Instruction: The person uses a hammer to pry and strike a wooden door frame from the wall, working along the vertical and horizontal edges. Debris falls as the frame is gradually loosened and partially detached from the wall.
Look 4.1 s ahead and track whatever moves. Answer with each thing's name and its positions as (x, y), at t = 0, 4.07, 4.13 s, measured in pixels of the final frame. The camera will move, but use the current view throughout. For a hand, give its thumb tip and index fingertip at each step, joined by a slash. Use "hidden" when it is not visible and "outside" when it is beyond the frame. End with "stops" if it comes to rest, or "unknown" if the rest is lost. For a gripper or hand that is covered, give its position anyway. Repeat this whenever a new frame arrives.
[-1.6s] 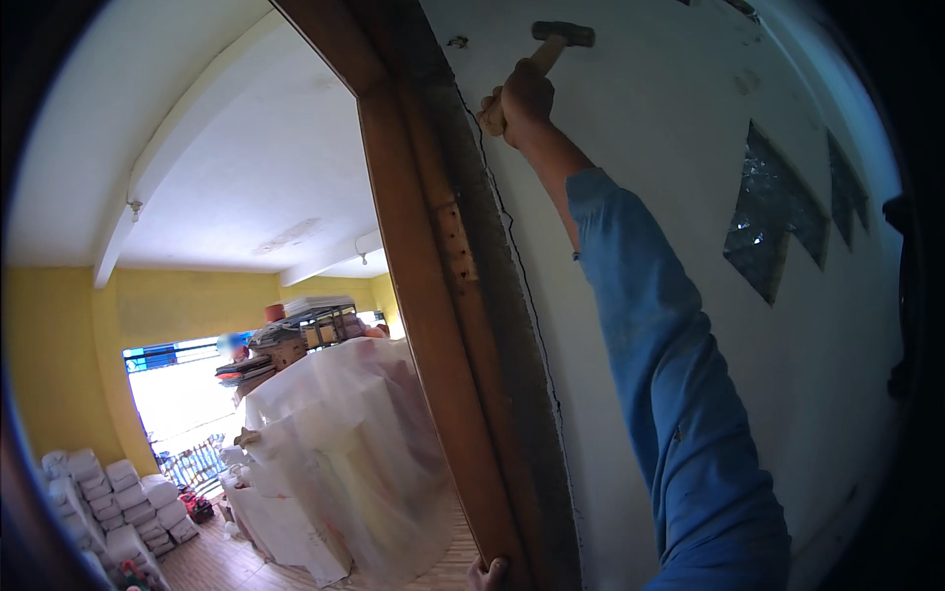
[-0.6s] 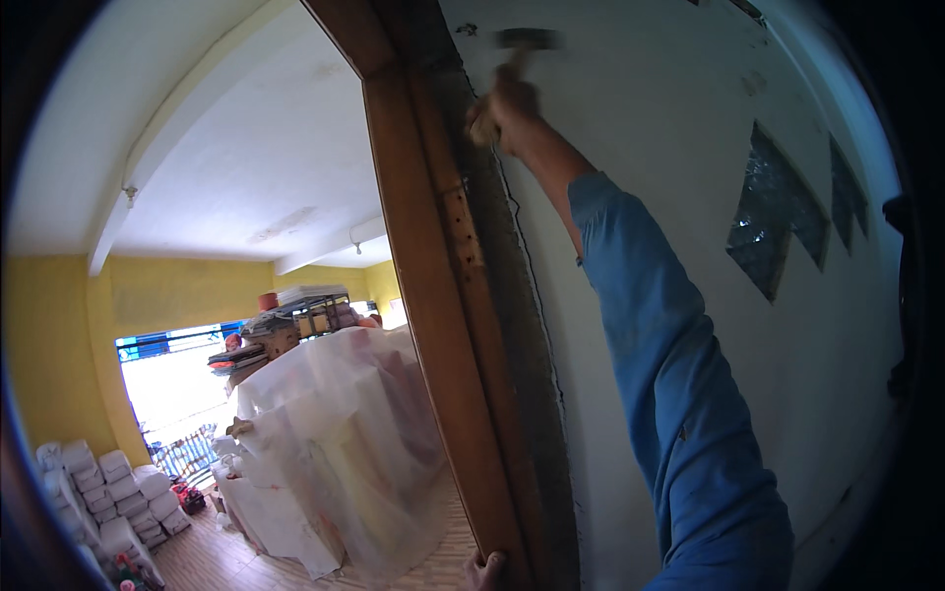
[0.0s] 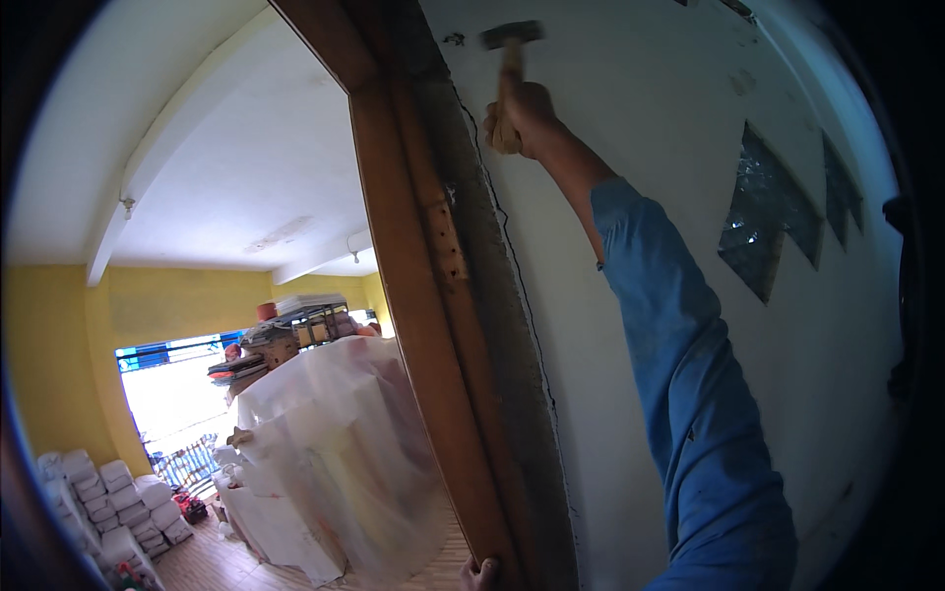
small sledgehammer with wooden handle: (511, 65) (432, 93) (433, 93)
right hand: (502, 71)/(495, 95) (423, 102)/(422, 120) (425, 101)/(425, 120)

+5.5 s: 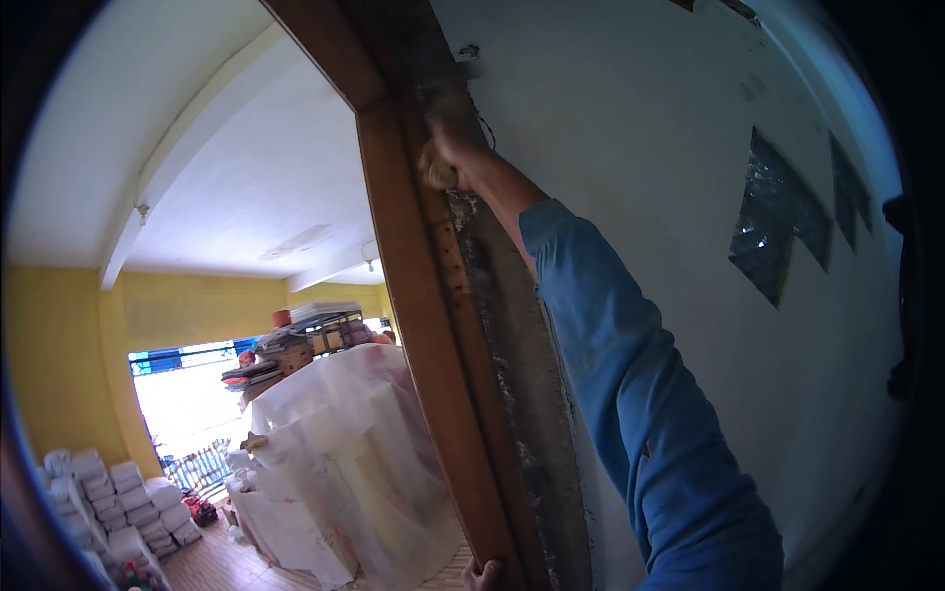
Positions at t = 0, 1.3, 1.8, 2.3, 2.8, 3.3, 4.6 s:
small sledgehammer with wooden handle: (443, 109) (469, 102) (474, 107) (587, 242) (638, 471) hidden hidden
brown wooden door frame: (428, 325) (442, 323) (466, 330) (591, 307) (637, 300) (668, 288) (676, 304)
left hand: (490, 560)/(495, 557) (493, 571)/(499, 563) (508, 578)/(508, 566) (534, 590)/(536, 574) outside/(556, 567) outside/(563, 569) (485, 570)/(561, 550)
right hand: (451, 100)/(445, 116) (452, 138)/(464, 140) (452, 135)/(469, 135) (566, 304)/(587, 308) (591, 494)/(633, 481) (612, 537)/(640, 522) (623, 544)/(646, 549)

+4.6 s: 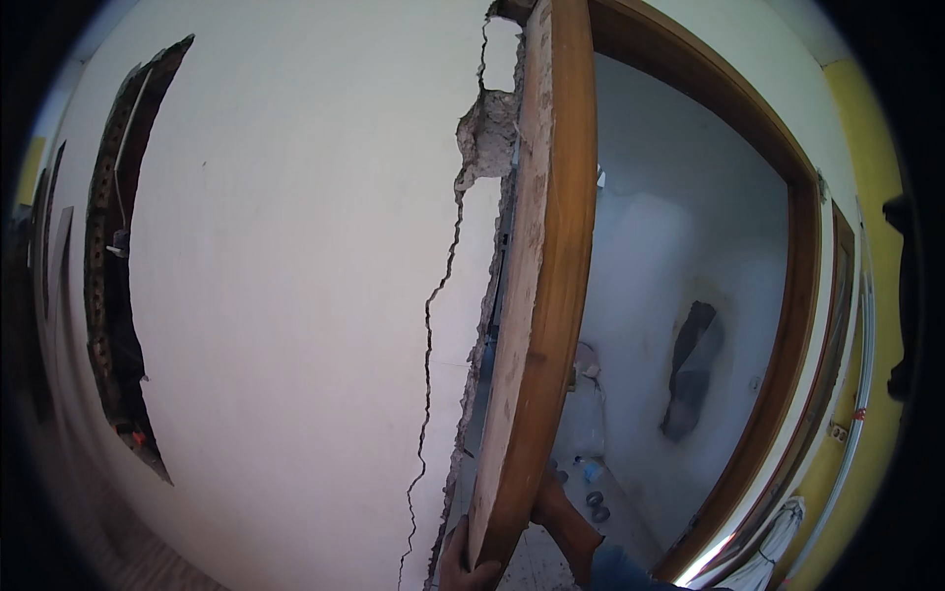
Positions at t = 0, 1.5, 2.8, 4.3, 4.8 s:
brown wooden door frame: (551, 295) (566, 292) (545, 289) (557, 269) (537, 270)
left hand: (503, 565)/(467, 518) (525, 551)/(488, 513) (510, 559)/(472, 525) (521, 110)/(512, 56) (518, 114)/(505, 56)
right hand: (510, 464)/(504, 466) (535, 462)/(523, 456) (509, 472)/(504, 467) (524, 484)/(481, 481) (519, 481)/(475, 481)

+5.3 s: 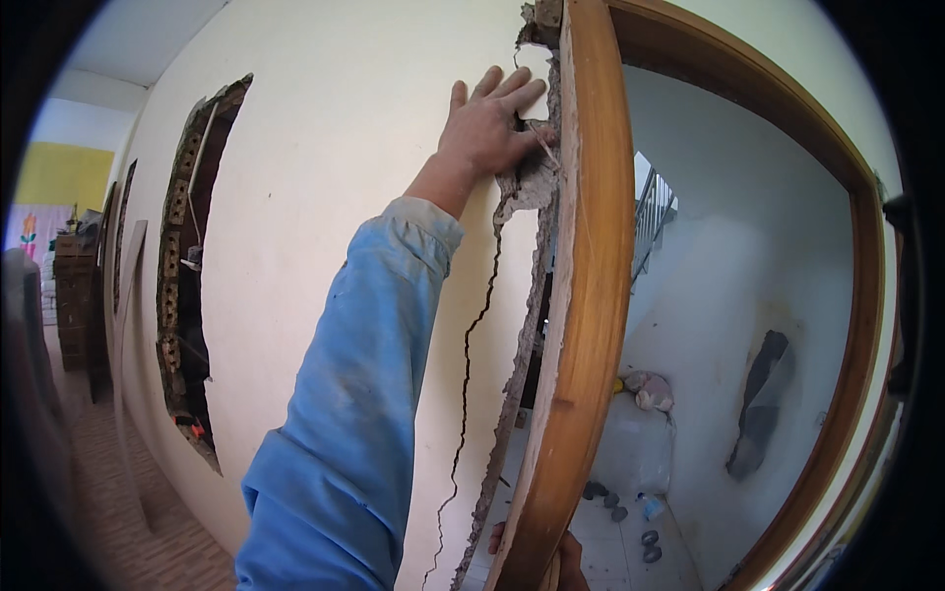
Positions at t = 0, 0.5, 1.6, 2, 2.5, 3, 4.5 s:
small sledgehammer with wooden handle: hidden hidden (545, 505) (769, 477) (845, 429) hidden (853, 267)
brown wooden door frame: (594, 295) (582, 293) (498, 241) (476, 206) (476, 206) (476, 206) (888, 402)
left hand: (553, 138)/(537, 83) (549, 136)/(537, 83) (511, 534)/(478, 503) (488, 522)/(443, 498) (469, 525)/(427, 536) (729, 536)/(734, 511) (831, 510)/(844, 503)
right hand: (546, 520)/(509, 518) (538, 522)/(506, 520) (522, 537)/(513, 539) (757, 522)/(751, 517) (839, 464)/(835, 463) unknown

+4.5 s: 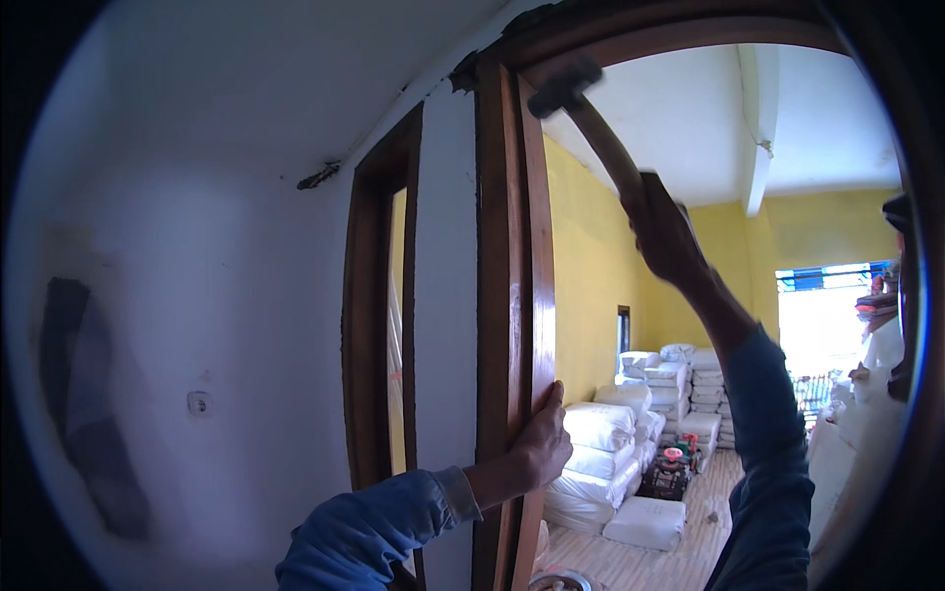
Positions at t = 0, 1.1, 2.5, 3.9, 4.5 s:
small sledgehammer with wooden handle: (598, 136) (507, 54) (471, 4) (483, 39) (514, 67)
brown wooden door frame: (514, 318) (556, 305) (563, 311) (574, 310) (575, 304)
left hand: (554, 453)/(544, 436) (580, 470)/(581, 461) (590, 479)/(592, 468) (604, 473)/(605, 460) (602, 474)/(604, 460)
right hand: (628, 195)/(629, 190) (536, 74)/(554, 69) (486, 47)/(490, 26) (506, 64)/(532, 49) (542, 91)/(572, 87)

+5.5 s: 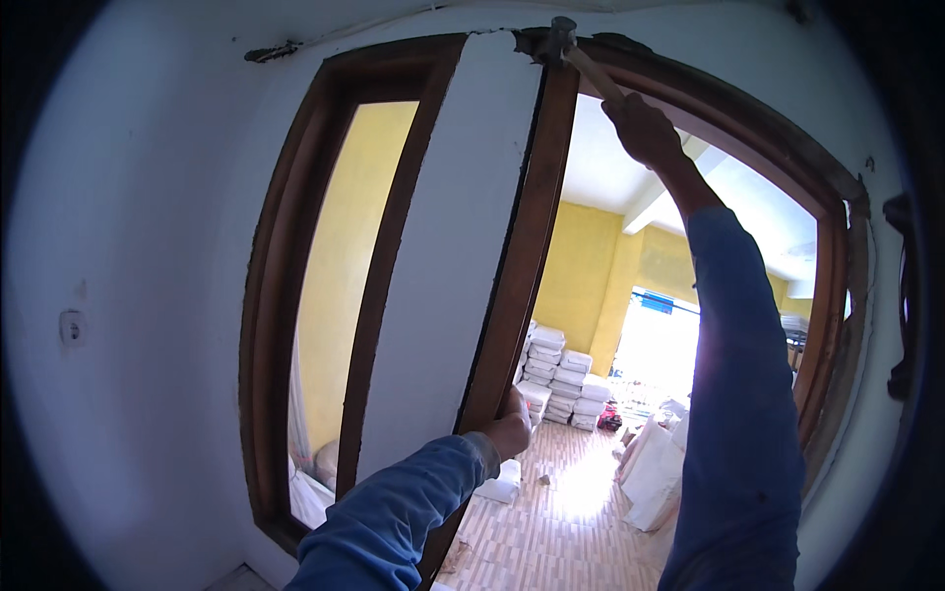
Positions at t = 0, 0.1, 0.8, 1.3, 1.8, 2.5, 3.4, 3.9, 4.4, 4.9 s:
small sledgehammer with wooden handle: (588, 69) (593, 64) (615, 64) (632, 142) (643, 422) (580, 495) (526, 580) (481, 544) (481, 526) (473, 527)
brown wooden door frame: (515, 288) (517, 290) (537, 283) (535, 282) (509, 300) (509, 300) (472, 420) (500, 398) (512, 385) (525, 339)
left hand: (511, 432)/(510, 419) (512, 433)/(510, 420) (530, 434)/(528, 417) (528, 452)/(523, 447) (523, 534)/(522, 511) (506, 536)/(456, 518) (451, 514)/(438, 514) (449, 535)/(447, 521) (455, 534)/(451, 516) (454, 543)/(447, 524)
right hand: (605, 103)/(625, 112) (609, 108)/(630, 116) (623, 110)/(644, 120) (630, 183)/(632, 205) (625, 451)/(610, 458) (584, 521)/(575, 537) outside (490, 572)/(503, 555) (484, 554)/(505, 554) (474, 552)/(494, 557)

